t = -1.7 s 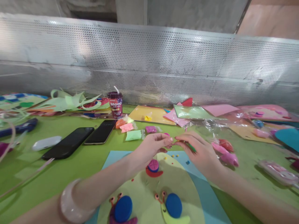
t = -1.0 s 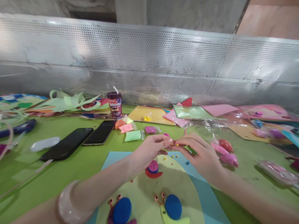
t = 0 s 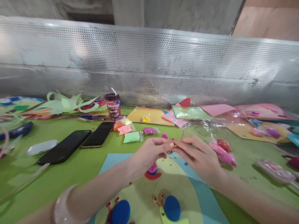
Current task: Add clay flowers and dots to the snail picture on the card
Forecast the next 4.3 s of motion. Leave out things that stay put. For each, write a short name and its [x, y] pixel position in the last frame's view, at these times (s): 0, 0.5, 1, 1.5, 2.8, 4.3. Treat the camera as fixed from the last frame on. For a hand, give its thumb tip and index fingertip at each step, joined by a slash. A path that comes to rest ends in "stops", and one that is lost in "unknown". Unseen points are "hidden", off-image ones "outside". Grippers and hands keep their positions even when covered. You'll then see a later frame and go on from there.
right hand: [178, 147]/[173, 142] [178, 146]/[173, 143] [178, 145]/[174, 144] [178, 146]/[173, 144] [177, 146]/[176, 148] [179, 144]/[174, 143]

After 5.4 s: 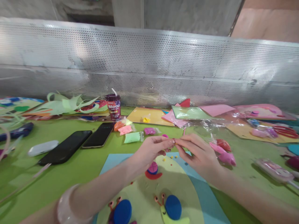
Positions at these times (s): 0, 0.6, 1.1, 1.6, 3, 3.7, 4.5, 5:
left hand: [174, 141]/[172, 146] [174, 141]/[172, 144] [172, 137]/[170, 144] [173, 140]/[170, 144] [170, 136]/[168, 140] [169, 133]/[168, 143] [170, 134]/[170, 142] [171, 135]/[168, 143]
right hand: [179, 143]/[174, 142] [180, 144]/[176, 144] [179, 142]/[175, 142] [179, 141]/[176, 144] [172, 150]/[173, 152] [175, 149]/[175, 153] [176, 149]/[177, 154] [178, 147]/[177, 152]

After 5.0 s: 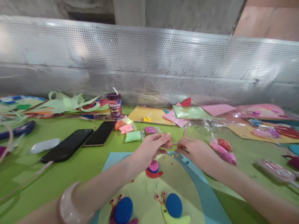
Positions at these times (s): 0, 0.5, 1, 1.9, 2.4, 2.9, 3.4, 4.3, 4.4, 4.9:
left hand: [172, 134]/[169, 142] [172, 136]/[169, 143] [174, 140]/[174, 144] [176, 143]/[177, 141] [176, 143]/[176, 135] [176, 144]/[177, 136] [176, 146]/[178, 136] [174, 140]/[176, 135] [175, 141]/[175, 135] [175, 142]/[174, 133]
right hand: [179, 146]/[178, 151] [178, 143]/[178, 145] [181, 139]/[179, 140] [183, 139]/[177, 140] [181, 140]/[176, 141] [178, 143]/[174, 144] stops

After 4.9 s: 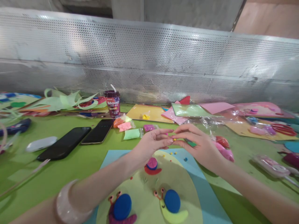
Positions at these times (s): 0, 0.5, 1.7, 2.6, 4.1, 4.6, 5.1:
small yellow clay piece: [174, 139] [174, 140] [169, 134] [173, 136] [172, 137] [167, 134] [167, 134]
left hand: [174, 140]/[173, 131] [173, 138]/[172, 132] [169, 133]/[168, 129] [172, 136]/[171, 133] [173, 137]/[172, 139] [167, 132]/[165, 134] [168, 133]/[166, 134]
right hand: [177, 139]/[173, 139] [175, 142]/[172, 140] [172, 154]/[169, 153] [177, 138]/[175, 138] [176, 140]/[174, 139] unknown

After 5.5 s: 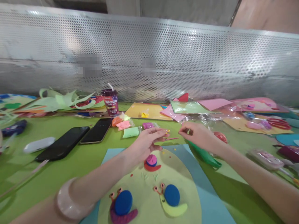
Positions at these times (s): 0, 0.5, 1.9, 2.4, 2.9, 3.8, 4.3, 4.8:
small blue clay piece: [179, 133] [175, 136] [175, 136] hidden hidden hidden [175, 140] [175, 140]
right hand: [181, 132]/[181, 135] [177, 135]/[173, 137] [177, 135]/[174, 136] [176, 137]/[177, 139] [176, 139]/[177, 141] [179, 133]/[174, 134] stops

